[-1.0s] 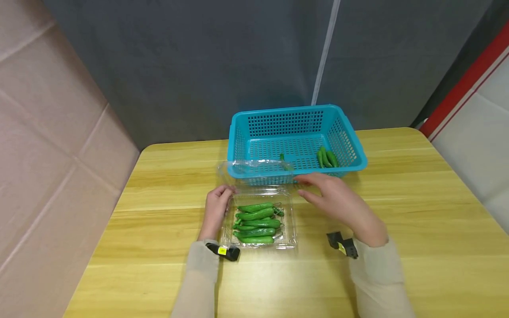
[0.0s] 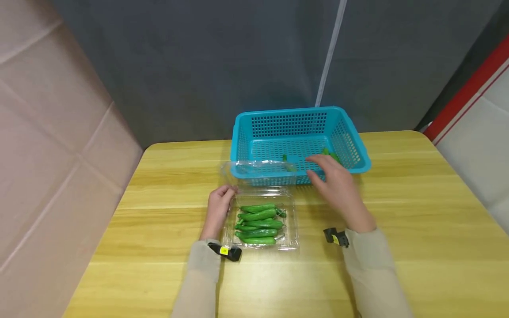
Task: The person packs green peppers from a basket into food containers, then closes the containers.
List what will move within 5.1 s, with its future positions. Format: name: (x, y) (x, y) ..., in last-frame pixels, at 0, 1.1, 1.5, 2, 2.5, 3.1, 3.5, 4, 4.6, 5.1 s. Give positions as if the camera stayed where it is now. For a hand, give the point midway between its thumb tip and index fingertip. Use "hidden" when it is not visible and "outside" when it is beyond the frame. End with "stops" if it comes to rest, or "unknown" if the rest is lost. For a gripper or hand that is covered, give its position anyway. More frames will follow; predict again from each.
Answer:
green pepper: (287, 164) (287, 164) (287, 164) (287, 164) (287, 164) (287, 164) (290, 160) (290, 151) (290, 144) (293, 147)
right hand: (308, 166) (293, 154) (289, 159) (294, 159) (295, 167) (296, 167) (302, 167) (298, 158) stops

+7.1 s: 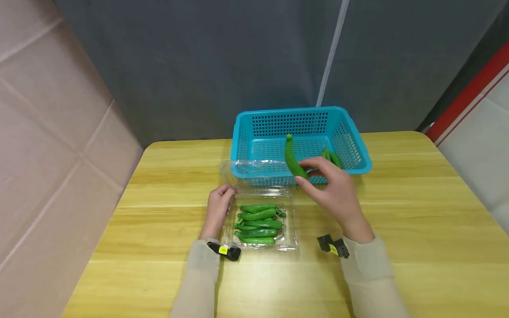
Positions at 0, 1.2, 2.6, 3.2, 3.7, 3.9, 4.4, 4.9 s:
green pepper: (292, 161) (262, 210) (262, 238) (262, 239) (262, 238) (262, 237) (269, 238) (269, 238)
right hand: (300, 173) (272, 218) (274, 242) (275, 242) (274, 241) (273, 240) (268, 232) (286, 216)

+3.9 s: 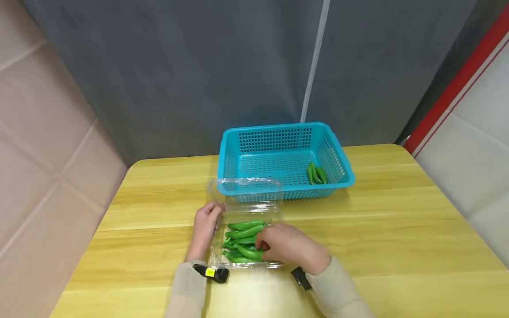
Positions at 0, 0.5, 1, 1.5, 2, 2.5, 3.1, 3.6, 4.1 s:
green pepper: (321, 175) (321, 175) (321, 175) hidden hidden hidden hidden (309, 172) (308, 172)
right hand: (262, 256) (257, 249) (274, 231) (298, 182) (310, 165) (311, 166) (315, 178) (314, 180) (313, 173)

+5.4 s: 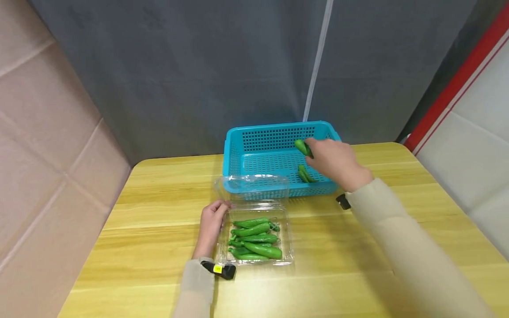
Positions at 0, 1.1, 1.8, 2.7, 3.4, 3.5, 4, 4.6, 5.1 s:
green pepper: (305, 148) (294, 168) (291, 178) (279, 202) (259, 220) (258, 221) (254, 227) (257, 231) (256, 233)
right hand: (308, 152) (293, 169) (291, 180) (279, 207) (261, 223) (259, 223) (258, 227) (262, 232) (261, 236)

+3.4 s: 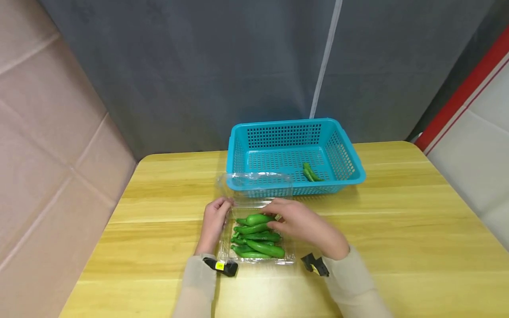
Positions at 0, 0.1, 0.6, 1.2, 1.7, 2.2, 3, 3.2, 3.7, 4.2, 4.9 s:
green pepper: (261, 219) (260, 220) (256, 225) (259, 229) (258, 232) (259, 233) (263, 233) stops
right hand: (263, 222) (262, 223) (261, 226) (264, 231) (263, 235) (261, 236) (267, 226) (273, 223) (294, 210) (305, 187) (307, 168)

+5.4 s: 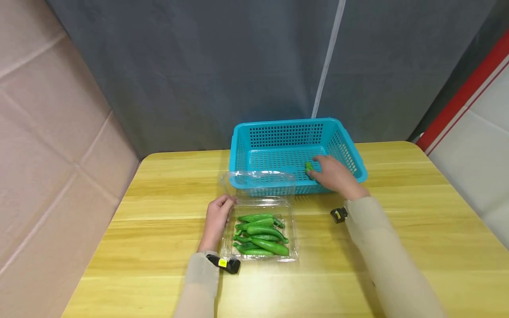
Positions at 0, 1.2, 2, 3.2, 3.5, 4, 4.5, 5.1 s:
pair of green peppers with tangled stems: (309, 168) hidden (306, 172) (307, 156) (308, 150) (309, 140) (309, 138) (302, 157)

